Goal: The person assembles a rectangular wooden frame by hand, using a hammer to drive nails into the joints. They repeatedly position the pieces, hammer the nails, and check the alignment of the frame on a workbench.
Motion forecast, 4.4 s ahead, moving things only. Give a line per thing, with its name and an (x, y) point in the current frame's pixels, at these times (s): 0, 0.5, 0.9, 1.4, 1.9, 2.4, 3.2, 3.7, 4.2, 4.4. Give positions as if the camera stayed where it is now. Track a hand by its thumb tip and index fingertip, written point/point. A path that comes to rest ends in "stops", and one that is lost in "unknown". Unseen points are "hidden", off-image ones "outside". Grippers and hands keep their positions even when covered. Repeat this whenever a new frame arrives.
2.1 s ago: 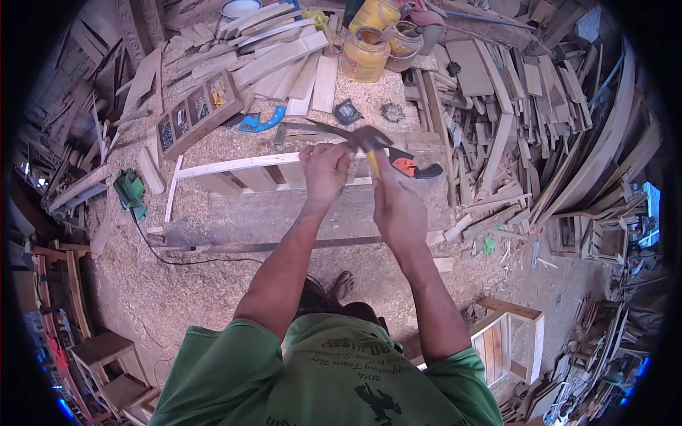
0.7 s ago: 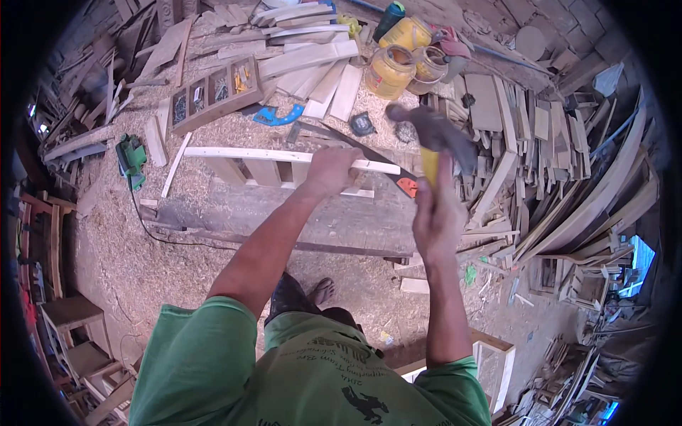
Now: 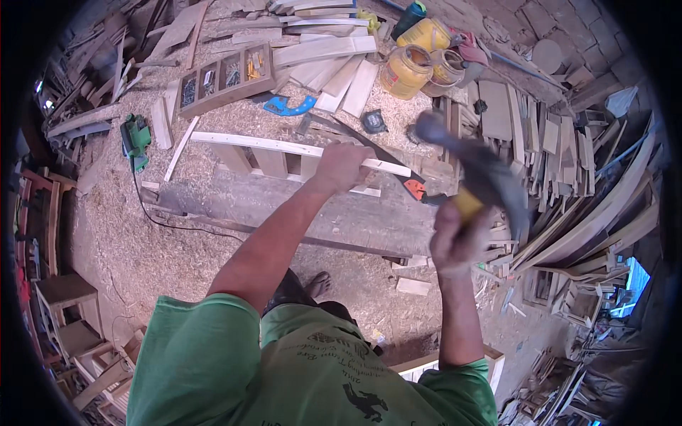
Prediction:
claw hammer with yellow and black handle: (471, 198) (486, 206) (510, 173) (408, 184) (588, 230) (494, 182) (397, 196) (397, 200) (415, 197) (399, 195)
right hand: (438, 198)/(457, 174) (447, 198)/(478, 169) (486, 189)/(525, 159) (405, 205)/(419, 176) (544, 222)/(558, 194) (468, 201)/(502, 171) (398, 220)/(407, 193) (398, 222)/(408, 195) (403, 217)/(422, 192) (398, 219)/(406, 202)

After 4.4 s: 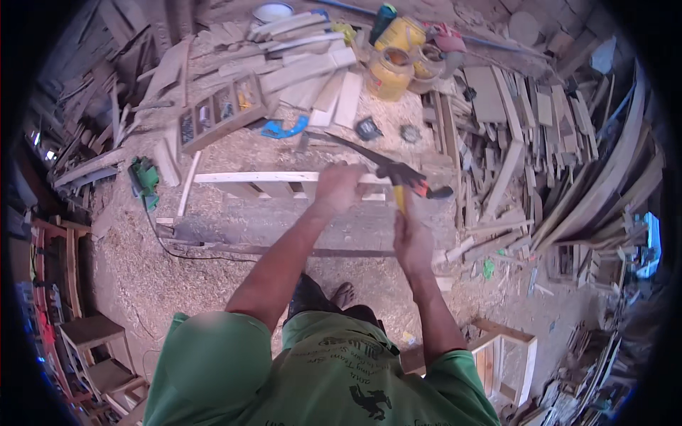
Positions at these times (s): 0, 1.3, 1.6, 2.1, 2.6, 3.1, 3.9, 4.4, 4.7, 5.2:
claw hammer with yellow and black handle: (400, 196) hidden hidden (376, 193) (364, 195) (360, 187) (346, 188) (364, 209) (337, 220) (305, 189)
slatted wooden frame: (297, 185) (300, 202) (322, 157) (335, 193) (338, 195) (336, 185) (330, 190) (338, 198) stops
left hand: (369, 187)/(366, 174) (203, 120)/(222, 135) (234, 158)/(248, 155) (232, 214)/(238, 215) (194, 133)/(194, 133) (189, 134)/(189, 137) (269, 161)/(270, 158) (294, 177)/(299, 177) stops
right hand: (402, 220)/(408, 202) (374, 173)/(377, 159) (392, 168)/(398, 164) (374, 198)/(376, 183) (356, 199)/(363, 186) (352, 190)/(355, 175) (346, 195)/(344, 176) (338, 213)/(351, 201) (325, 231)/(344, 214) (310, 213)/(315, 180)

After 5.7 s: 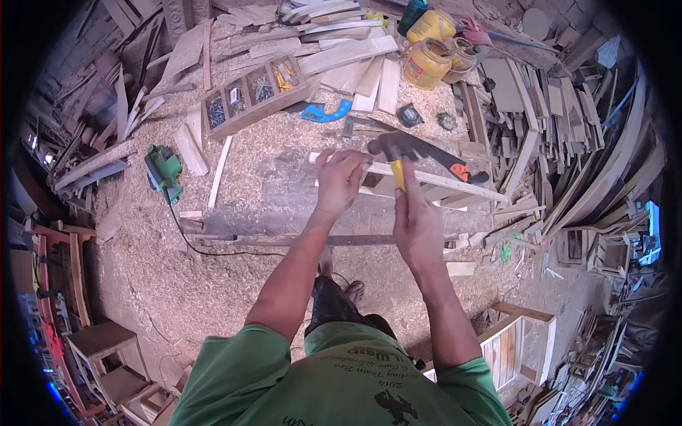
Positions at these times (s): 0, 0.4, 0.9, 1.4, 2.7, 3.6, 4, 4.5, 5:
claw hammer with yellow and black handle: (397, 173) (407, 208) (330, 235) (298, 205) (374, 232) (468, 205) (531, 217) (495, 226) (411, 193)
left hand: (364, 165)/(369, 162) (359, 167)/(358, 154) (352, 169)/(353, 156) (357, 171)/(357, 157) (363, 174)/(361, 161) (366, 178)/(365, 166) stops
right hand: (399, 196)/(408, 162) (399, 220)/(414, 202) (328, 248)/(339, 240) (291, 209)/(310, 192) (364, 247)/(380, 227) (429, 209)/(471, 180) (473, 214)/(529, 195) (434, 217)/(462, 196) (406, 216)/(417, 185)

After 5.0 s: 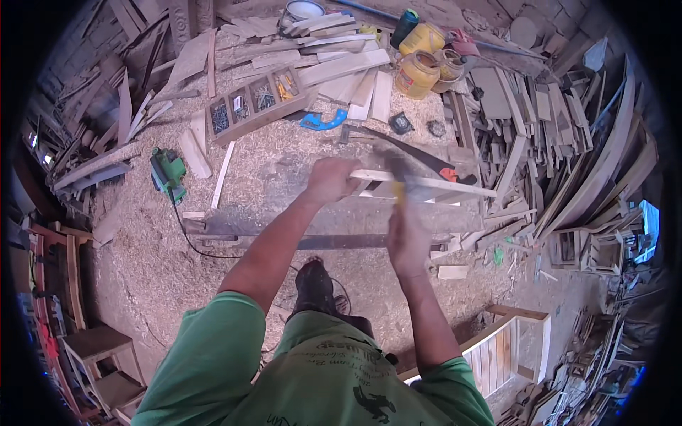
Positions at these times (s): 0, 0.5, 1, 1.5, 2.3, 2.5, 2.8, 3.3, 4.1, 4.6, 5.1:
claw hammer with yellow and black handle: (400, 191) (417, 179) (420, 175) (412, 172) (409, 166) (399, 178) (391, 167) (393, 173) (449, 164) (447, 153) (473, 181)
slatted wooden frame: (410, 187) (403, 188) (400, 190) (413, 182) (401, 178) (406, 181) (413, 184) (412, 185) (405, 184) (401, 187) (404, 190)
left hand: (358, 182)/(357, 172) (358, 167)/(352, 167) (226, 125)/(224, 122) (202, 120)/(205, 122) (344, 159)/(347, 159) (350, 162)/(352, 162) (357, 165)/(361, 164) (356, 168)/(360, 165) (353, 177)/(354, 169) (352, 182)/(354, 172) (352, 185)/(356, 172)
right hand: (396, 212)/(405, 184) (406, 176)/(411, 175) (407, 173)/(412, 176) (400, 171)/(404, 176) (399, 166)/(404, 167) (394, 188)/(407, 168) (389, 195)/(403, 158) (394, 197)/(404, 162) (416, 191)/(442, 151) (420, 179)/(447, 137) (427, 198)/(464, 164)

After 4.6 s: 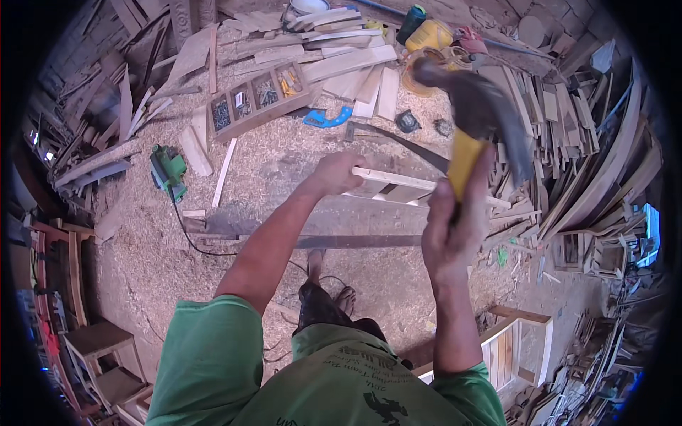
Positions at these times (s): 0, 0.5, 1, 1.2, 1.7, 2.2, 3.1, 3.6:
claw hammer with yellow and black handle: (465, 160) (491, 190) (474, 211) (401, 194) (399, 190) (411, 189) hidden hidden
slatted wooden frame: (410, 190) (414, 192) (414, 191) (419, 193) (418, 191) (422, 191) (372, 181) (359, 177)
left hand: (360, 182)/(363, 172) (361, 185)/(365, 172) (362, 186)/(363, 175) (360, 177)/(360, 167) (357, 179)/(358, 168) (362, 186)/(365, 164) (368, 159)/(361, 153) (360, 333)/(356, 331)
right hand: (435, 186)/(466, 143) (442, 206)/(483, 172) (430, 212)/(473, 180) (400, 213)/(411, 178) (402, 216)/(407, 182) (408, 215)/(417, 181) (448, 183)/(451, 176) (440, 188)/(436, 175)

